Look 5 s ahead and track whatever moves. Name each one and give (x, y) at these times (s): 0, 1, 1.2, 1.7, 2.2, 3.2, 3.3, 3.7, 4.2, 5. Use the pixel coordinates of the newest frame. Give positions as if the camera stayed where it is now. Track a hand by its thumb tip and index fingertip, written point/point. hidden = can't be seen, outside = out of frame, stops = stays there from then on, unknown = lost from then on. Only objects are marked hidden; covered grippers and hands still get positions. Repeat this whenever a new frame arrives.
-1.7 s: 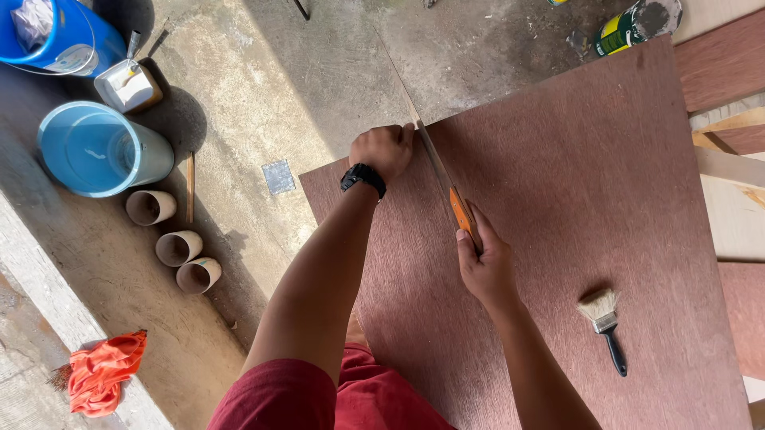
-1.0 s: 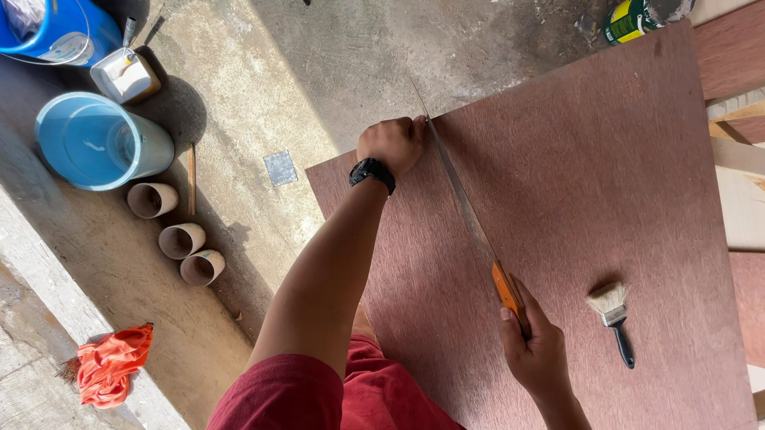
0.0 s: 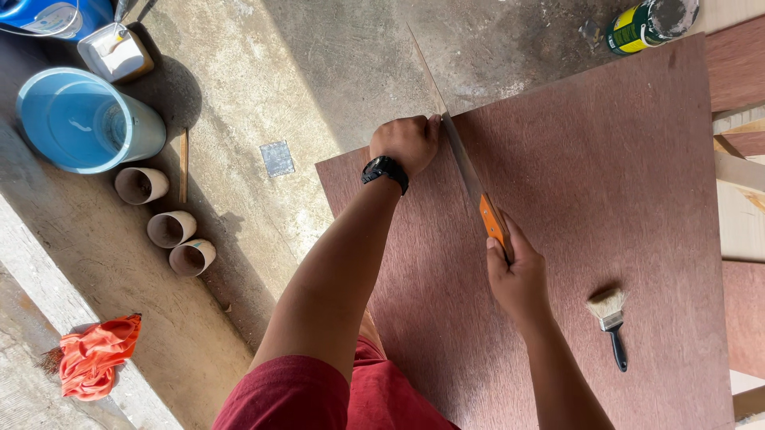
hand saw with orange handle: (461, 158) (449, 130) (470, 184) (444, 117) (467, 171) (438, 99) (444, 117) (461, 161) (480, 206) (487, 220)
left hand: (436, 122)/(423, 140) (422, 129)/(422, 138) stops
right hand: (493, 247)/(497, 215) (481, 220)/(485, 188) (506, 284)/(508, 248) (467, 186)/(472, 156) (502, 262)/(504, 230) (460, 169)/(459, 145) (467, 195)/(469, 173) (491, 249)/(498, 216) (516, 304)/(521, 271) (525, 324)/(532, 287)

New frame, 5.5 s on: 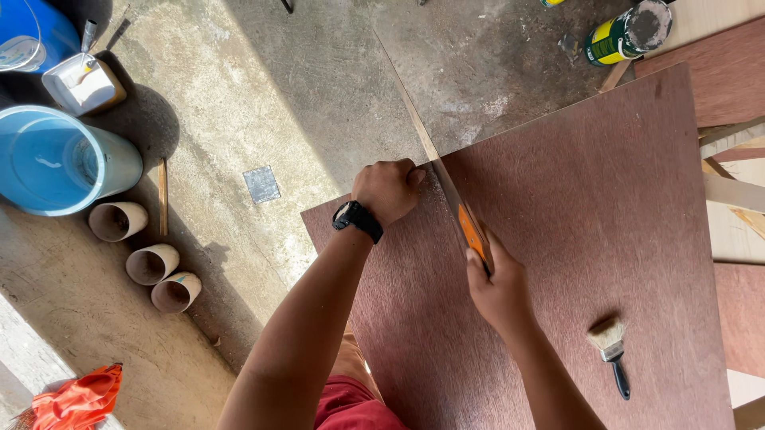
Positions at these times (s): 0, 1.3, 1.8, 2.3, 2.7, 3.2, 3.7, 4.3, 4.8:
hand saw with orange handle: (439, 167) (429, 140) (478, 240) (435, 156) (432, 192) (431, 214) (439, 221) (437, 226) (479, 290)
left hand: (418, 172)/(406, 183) (422, 189)/(405, 168) (418, 186)/(405, 168) (424, 189)/(405, 167) (416, 218)/(398, 197) (416, 232)/(397, 210) (421, 226)/(402, 212) stops
right hand: (470, 257)/(473, 224) (456, 216)/(460, 185) (523, 341)/(523, 301) (469, 227)/(471, 199) (459, 268)/(465, 238) (466, 288)/(471, 247) (471, 287)/(470, 242) (479, 300)/(475, 258) (526, 390)/(525, 340)

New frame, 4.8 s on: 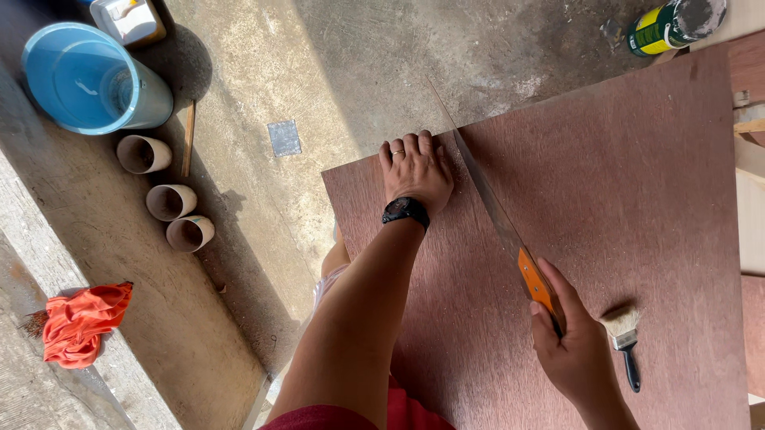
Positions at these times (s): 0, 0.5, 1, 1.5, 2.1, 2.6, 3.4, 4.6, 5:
hand saw with orange handle: (498, 215) (451, 114) (446, 114) (443, 108) (457, 116) (452, 120) (446, 114) (468, 168) (487, 205)
right hand: (537, 317)/(541, 268) (482, 188)/(484, 143) (480, 187)/(486, 145) (481, 188)/(483, 145) (486, 195)/(493, 149) (481, 173)/(476, 128) (478, 204)/(478, 156) (504, 256)/(504, 211) (530, 299)/(531, 250)

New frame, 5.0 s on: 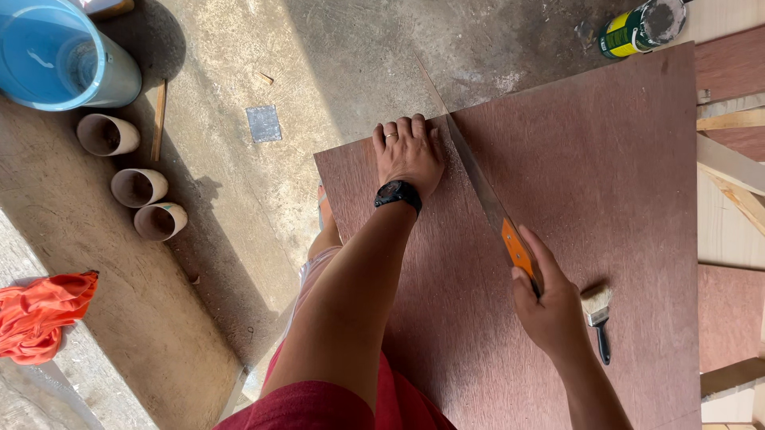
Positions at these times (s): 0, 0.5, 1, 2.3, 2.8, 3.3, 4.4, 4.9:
hand saw with orange handle: (482, 189) (440, 100) (464, 160) (493, 215) (478, 189) (446, 114) (497, 230) (473, 186)
right hand: (521, 278)/(523, 232) (470, 172)/(472, 124) (501, 252)/(503, 207) (530, 310)/(536, 263) (512, 272)/(513, 230) (468, 186)/(473, 140) (535, 326)/(539, 284) (506, 268)/(506, 225)

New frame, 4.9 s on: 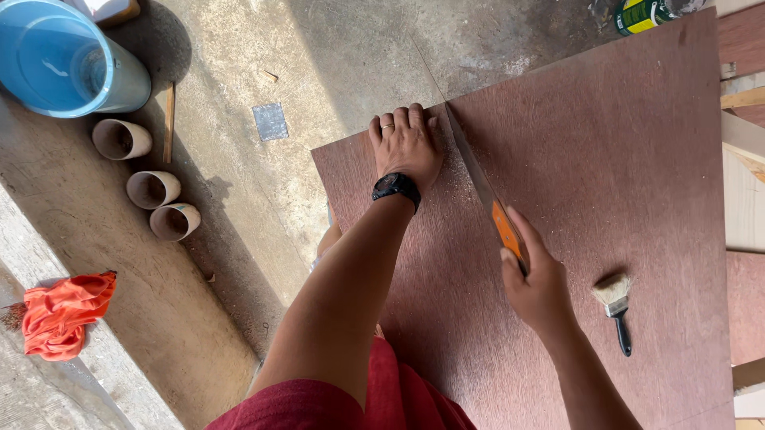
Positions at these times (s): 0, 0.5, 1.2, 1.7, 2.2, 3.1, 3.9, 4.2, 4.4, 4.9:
hand saw with orange handle: (476, 174) (461, 134) (454, 118) (482, 188) (460, 133) (460, 116) (452, 115) (504, 231) (476, 184) (501, 231)
right hand: (512, 258)/(511, 215) (486, 211)/(492, 168) (476, 192)/(482, 148) (513, 269)/(522, 227) (474, 202)/(483, 158) (486, 184)/(492, 129) (474, 183)/(478, 158) (550, 336)/(556, 295) (507, 268)/(509, 238) (550, 331)/(553, 302)

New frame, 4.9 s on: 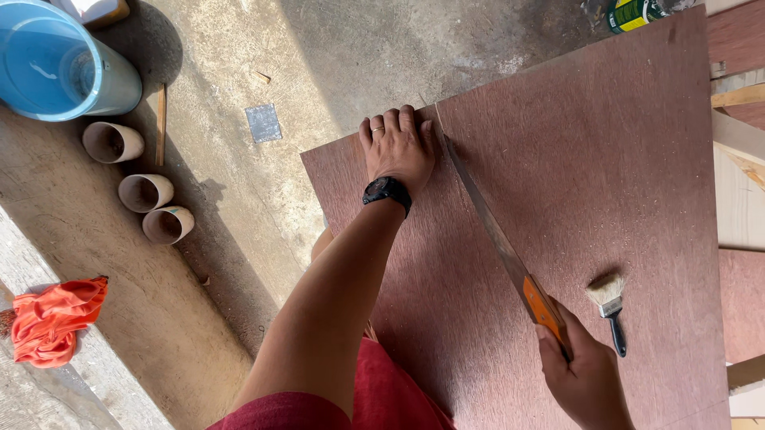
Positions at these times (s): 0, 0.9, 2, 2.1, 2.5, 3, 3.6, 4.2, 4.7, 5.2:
hand saw with orange handle: (495, 233) (477, 208) (456, 149) (479, 200) (453, 142) (502, 247) (482, 204) (448, 130) (457, 153) (503, 254)
right hand: (544, 333)/(547, 304) (515, 300)/(521, 267) (481, 219)/(484, 196) (517, 292)/(521, 260) (477, 215)/(482, 193) (550, 347)/(553, 318) (522, 297)/(526, 264) (473, 205)/(476, 180) (482, 229)/(487, 208) (544, 357)/(548, 323)

